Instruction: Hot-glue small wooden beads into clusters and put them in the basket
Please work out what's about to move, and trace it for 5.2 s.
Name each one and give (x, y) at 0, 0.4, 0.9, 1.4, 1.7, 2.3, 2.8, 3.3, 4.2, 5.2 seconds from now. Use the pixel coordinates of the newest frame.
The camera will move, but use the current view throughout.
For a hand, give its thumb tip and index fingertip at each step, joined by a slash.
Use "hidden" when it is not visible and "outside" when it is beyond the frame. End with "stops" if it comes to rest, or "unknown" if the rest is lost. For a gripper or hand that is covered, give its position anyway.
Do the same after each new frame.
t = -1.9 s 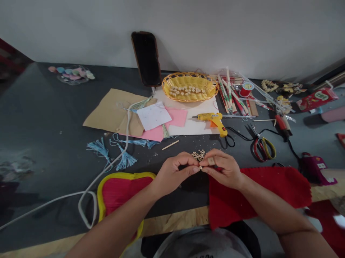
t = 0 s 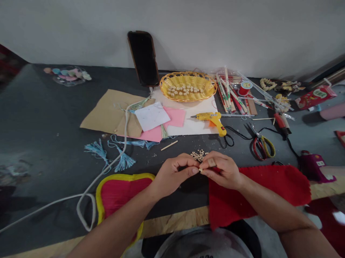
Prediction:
yellow hot glue gun: (212, 120) (212, 120) (212, 120) (212, 120) (212, 120) (212, 120) (212, 120) (212, 120) (230, 120) (221, 151)
small wooden bead cluster: (201, 169) (200, 169) (199, 169) (199, 169) (199, 169) (198, 166) (186, 153) (185, 150) stops
left hand: (199, 169)/(199, 171) (199, 170)/(198, 172) (199, 169)/(197, 172) (199, 169)/(198, 172) (199, 168)/(198, 172) (198, 166)/(198, 170) (188, 152)/(186, 154) (184, 150)/(183, 151) (182, 148)/(181, 149) (184, 148)/(185, 152)
right hand: (202, 172)/(201, 170) (201, 171)/(199, 169) (201, 171)/(201, 170) (201, 170)/(200, 170) (201, 171)/(200, 170) (204, 170)/(203, 161) (235, 156)/(230, 155) (238, 144)/(236, 139) (226, 135)/(225, 129) (223, 161)/(214, 165)

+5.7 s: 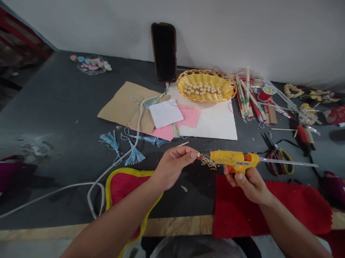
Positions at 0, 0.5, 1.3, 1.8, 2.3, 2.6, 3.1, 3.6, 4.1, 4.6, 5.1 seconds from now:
yellow hot glue gun: (236, 161) (237, 161) (236, 162) (236, 163) (237, 158) (247, 129) (225, 121) stops
right hand: (237, 174)/(227, 175) (237, 174)/(228, 177) (236, 175)/(227, 175) (237, 176)/(227, 176) (242, 171)/(228, 168) (248, 136)/(247, 141) (235, 128)/(236, 120) (215, 165)/(214, 165) (221, 161)/(217, 162) (217, 164)/(216, 165) (221, 162)/(218, 163)

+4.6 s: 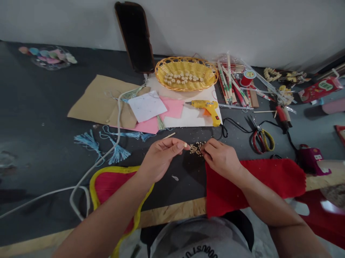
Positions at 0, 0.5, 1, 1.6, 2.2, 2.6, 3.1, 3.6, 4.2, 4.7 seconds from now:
small wooden bead cluster: (185, 145) (185, 145) (186, 145) (189, 150) (191, 153) (192, 154) (193, 155) (193, 157) (194, 160) (194, 160)
left hand: (186, 144)/(186, 148) (186, 145)/(185, 147) (186, 145)/(187, 147) (190, 150)/(190, 152) (191, 153)/(192, 154) (191, 153)/(192, 155) (192, 154)/(193, 155) (192, 156)/(193, 158) (194, 159)/(193, 162) (194, 157)/(193, 161)
right hand: (205, 151)/(204, 152) (208, 148)/(205, 150) (204, 153)/(203, 154) (201, 153)/(200, 154) (197, 155)/(196, 156) (196, 155)/(196, 156) (199, 156)/(198, 157) (198, 157)/(198, 159) (197, 163)/(193, 157) (197, 161)/(193, 159)

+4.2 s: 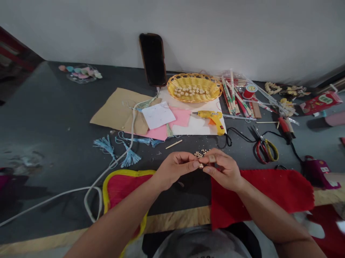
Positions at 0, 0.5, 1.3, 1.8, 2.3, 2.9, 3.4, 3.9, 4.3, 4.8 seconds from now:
yellow hot glue gun: (212, 118) (212, 118) (212, 118) (212, 118) (212, 118) (214, 119) (241, 133) (229, 149) (226, 151) (225, 151)
small wooden bead cluster: (201, 166) (201, 165) (201, 165) (201, 166) (199, 162) (196, 155) (195, 156) (191, 150) stops
left hand: (201, 164)/(199, 168) (201, 162)/(200, 167) (202, 165)/(201, 166) (202, 166)/(199, 170) (199, 161)/(200, 163) (197, 156)/(197, 158) (197, 156)/(196, 158) (191, 150)/(191, 152) stops
right hand: (204, 168)/(200, 162) (204, 167)/(201, 164) (204, 168)/(200, 163) (204, 168)/(200, 164) (225, 152)/(220, 145) (215, 125)/(220, 121) (233, 147)/(230, 139) (236, 160)/(225, 160) (232, 161)/(222, 161) (232, 161)/(222, 163)

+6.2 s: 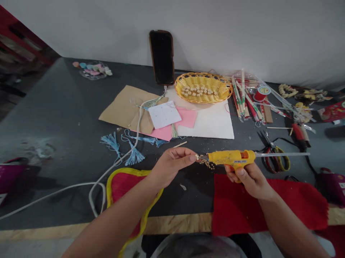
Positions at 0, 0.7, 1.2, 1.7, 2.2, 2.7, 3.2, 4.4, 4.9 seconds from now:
yellow hot glue gun: (233, 159) (233, 159) (233, 160) (238, 133) (226, 120) stops
right hand: (239, 169)/(228, 172) (238, 169)/(228, 172) (237, 170)/(228, 172) (240, 138)/(236, 138) (236, 132)/(236, 124) (218, 152)/(217, 154) (218, 152)/(216, 153) (218, 150)/(215, 150) (216, 147)/(214, 148)

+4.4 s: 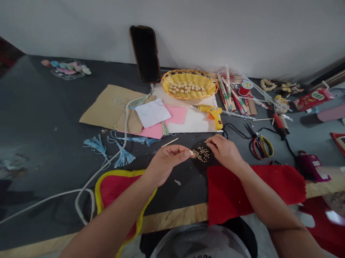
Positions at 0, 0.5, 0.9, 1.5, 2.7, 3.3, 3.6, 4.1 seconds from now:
small wooden bead cluster: (192, 153) (192, 153) (192, 153) (192, 153) (194, 157) (197, 166) stops
small wooden bead: hidden hidden (208, 141) hidden (196, 157) (199, 166) hidden hidden
left hand: (191, 152)/(192, 154) (191, 153)/(192, 154) (191, 152)/(192, 154) (191, 153)/(192, 155) (195, 157)/(195, 159) (199, 165)/(196, 169) (199, 165)/(194, 171) (200, 167)/(193, 174)
right hand: (208, 143)/(206, 144) (207, 141)/(205, 142) (211, 142)/(206, 141) (209, 143)/(208, 144) (201, 158)/(197, 159) (200, 167)/(197, 165) (199, 167)/(197, 166) (200, 175)/(195, 163)

